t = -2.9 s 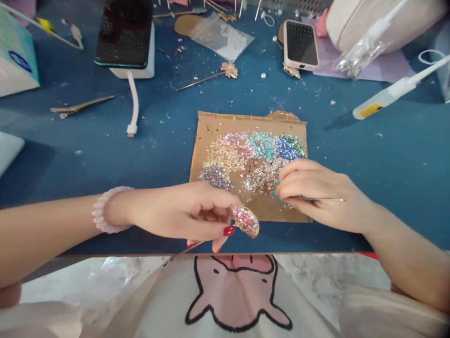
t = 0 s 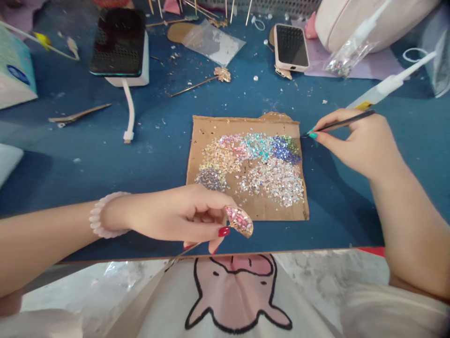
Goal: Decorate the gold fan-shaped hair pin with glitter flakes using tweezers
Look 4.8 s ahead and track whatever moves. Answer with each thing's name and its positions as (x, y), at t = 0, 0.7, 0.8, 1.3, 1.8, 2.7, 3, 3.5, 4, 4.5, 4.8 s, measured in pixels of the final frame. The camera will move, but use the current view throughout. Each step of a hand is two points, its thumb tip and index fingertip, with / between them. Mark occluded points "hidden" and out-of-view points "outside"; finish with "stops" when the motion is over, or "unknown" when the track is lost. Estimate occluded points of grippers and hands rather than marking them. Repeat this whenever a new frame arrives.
gold fan-shaped hair pin: (237, 222) (237, 213) (237, 210) (237, 205) stops
metal tweezers: (337, 124) (331, 136) (327, 144) (315, 163) (309, 166) (309, 170) (308, 171) (309, 186) (300, 205) stops
left hand: (227, 232)/(244, 239) (227, 224)/(240, 229) (230, 219)/(236, 226) (231, 214)/(234, 218) (231, 217)/(237, 221) (232, 217)/(236, 222) (228, 217)/(236, 221) (230, 218)/(236, 221) (231, 215)/(233, 219) (231, 216)/(231, 218) (231, 220)/(231, 221)
right hand: (315, 135)/(314, 130) (300, 147)/(305, 138) (298, 152)/(300, 146) (291, 168)/(287, 165) (290, 172)/(286, 173) (289, 176)/(284, 180) (289, 175)/(284, 179) (287, 188)/(283, 194) (280, 210)/(276, 211) stops

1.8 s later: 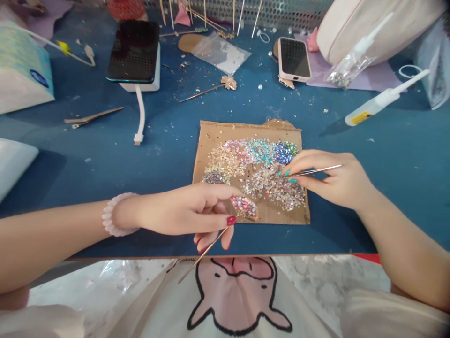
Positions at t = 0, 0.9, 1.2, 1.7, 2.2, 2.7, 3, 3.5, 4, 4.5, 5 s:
metal tweezers: (311, 172) (310, 175) (309, 176) (311, 191) (302, 208) stops
right hand: (292, 177)/(288, 177) (291, 181)/(286, 184) (291, 180)/(286, 183) (289, 192)/(285, 198) (282, 213)/(279, 214) (283, 212)/(279, 215) (283, 210)/(278, 214) (282, 214)/(277, 217) (283, 214)/(279, 219) (281, 214)/(276, 218) (280, 216)/(276, 216)

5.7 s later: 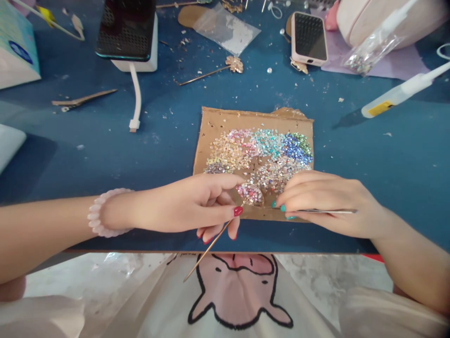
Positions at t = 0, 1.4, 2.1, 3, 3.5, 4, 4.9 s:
metal tweezers: (315, 210) (311, 210) (311, 210) (311, 211) (311, 213) (310, 212) (295, 216)
right hand: (289, 215)/(286, 217) (285, 218)/(282, 219) (285, 217)/(282, 218) (285, 216)/(281, 217) (284, 217)/(280, 219) (283, 216)/(278, 218) (269, 216)/(265, 215)

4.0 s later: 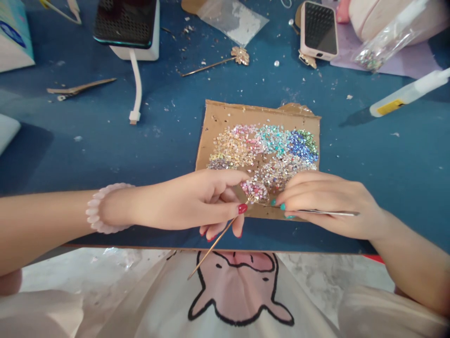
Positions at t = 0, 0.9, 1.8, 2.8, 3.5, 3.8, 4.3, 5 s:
metal tweezers: (316, 211) (301, 215) (302, 216) (324, 221) (320, 221) (323, 222) (322, 226) (321, 227)
left hand: (244, 210)/(252, 204) (245, 209)/(254, 205) (245, 208)/(253, 206) (245, 213)/(248, 212) (245, 210)/(250, 213) (245, 210)/(249, 213) (245, 210)/(247, 211) (246, 210)/(251, 212)
right hand: (288, 215)/(283, 217) (274, 215)/(269, 213) (276, 214)/(270, 215) (290, 214)/(285, 223) (286, 211)/(285, 220) (288, 214)/(286, 219) stops

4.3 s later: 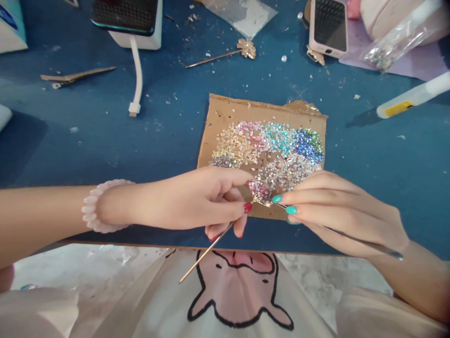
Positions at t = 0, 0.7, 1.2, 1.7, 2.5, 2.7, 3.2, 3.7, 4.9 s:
gold fan-shaped hair pin: (258, 192) (258, 193) (260, 190) (258, 193) (254, 197) (254, 198) (256, 209) stops
metal tweezers: (329, 229) (329, 230) (389, 172) (356, 172) (348, 193) (338, 191) (334, 171) (325, 176) (331, 176)
left hand: (248, 210)/(251, 211) (250, 210)/(255, 213) (247, 210)/(256, 209) (247, 208)/(260, 210) (245, 213)/(260, 214) (247, 209)/(257, 218) (246, 218)/(258, 232) (242, 219)/(260, 230) (242, 225)/(259, 233)
right hand: (294, 216)/(291, 220) (295, 217)/(290, 224) (342, 171)/(360, 165) (313, 182)/(324, 171) (318, 197)/(319, 199) (310, 192)/(310, 194) (305, 174)/(306, 176) (298, 180)/(297, 181) (304, 178)/(303, 183)

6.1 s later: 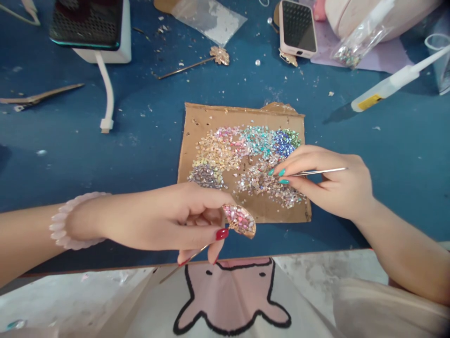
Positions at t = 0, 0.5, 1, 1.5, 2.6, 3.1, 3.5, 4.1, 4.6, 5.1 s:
gold fan-shaped hair pin: (238, 220) (238, 220) (238, 210) (240, 204) (241, 205) (241, 205) (239, 206) (239, 206) (238, 207) (237, 217)
metal tweezers: (309, 173) (308, 172) (312, 172) (335, 223) (325, 239) (323, 239) (320, 241) (344, 187) (315, 170) (309, 173)
left hand: (225, 234)/(242, 239) (221, 232)/(240, 241) (227, 227)/(236, 233) (226, 230)/(232, 222) (228, 227)/(238, 223) (229, 227)/(233, 225) (230, 226)/(232, 223) (228, 226)/(232, 223) (234, 220)/(240, 224) (236, 238)/(235, 231)
right hand: (284, 176)/(283, 181) (283, 176)/(283, 181) (287, 176)/(286, 181) (289, 222)/(288, 229) (279, 228)/(275, 230) (280, 227)/(275, 235) (281, 226)/(274, 233) (303, 189)/(312, 189) (293, 172)/(291, 174) (288, 176)/(284, 176)

